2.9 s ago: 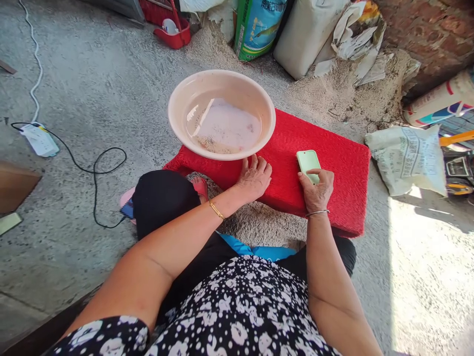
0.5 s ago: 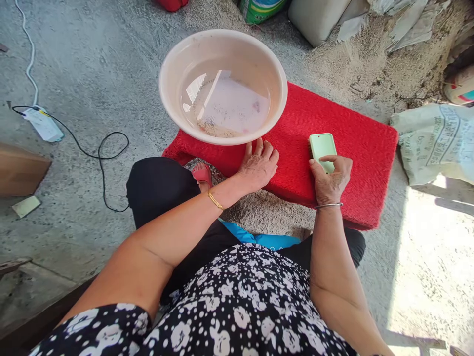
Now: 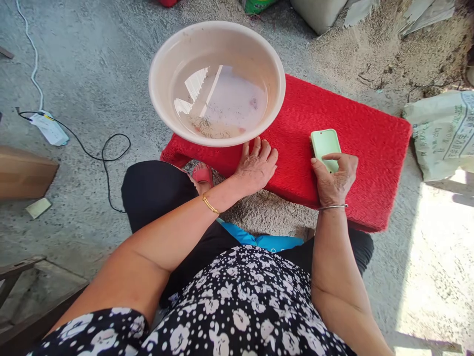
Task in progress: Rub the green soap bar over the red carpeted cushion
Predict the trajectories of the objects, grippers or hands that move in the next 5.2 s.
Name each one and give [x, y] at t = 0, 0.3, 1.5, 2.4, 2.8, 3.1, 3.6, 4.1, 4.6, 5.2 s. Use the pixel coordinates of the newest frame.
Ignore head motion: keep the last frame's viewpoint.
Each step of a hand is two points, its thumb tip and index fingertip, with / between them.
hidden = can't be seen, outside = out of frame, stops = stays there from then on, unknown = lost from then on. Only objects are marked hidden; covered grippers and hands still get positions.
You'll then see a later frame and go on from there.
light green soap bar: [327, 150] [318, 151] [317, 154] [342, 153] [343, 152] [329, 136] [369, 142] [370, 150] [352, 157] [319, 160]
left hand: [273, 167]/[276, 151] [272, 164]/[273, 145] [279, 188]/[279, 169] [284, 195]/[294, 172] [287, 196]/[301, 171] stops
right hand: [316, 160]/[323, 160] [309, 163]/[315, 163] [309, 162]/[317, 159] [328, 158]/[339, 156] [324, 156]/[342, 149] [312, 144]/[326, 135] [351, 146]/[364, 141] [351, 154]/[363, 150] [336, 163]/[348, 158] [307, 168]/[317, 161]

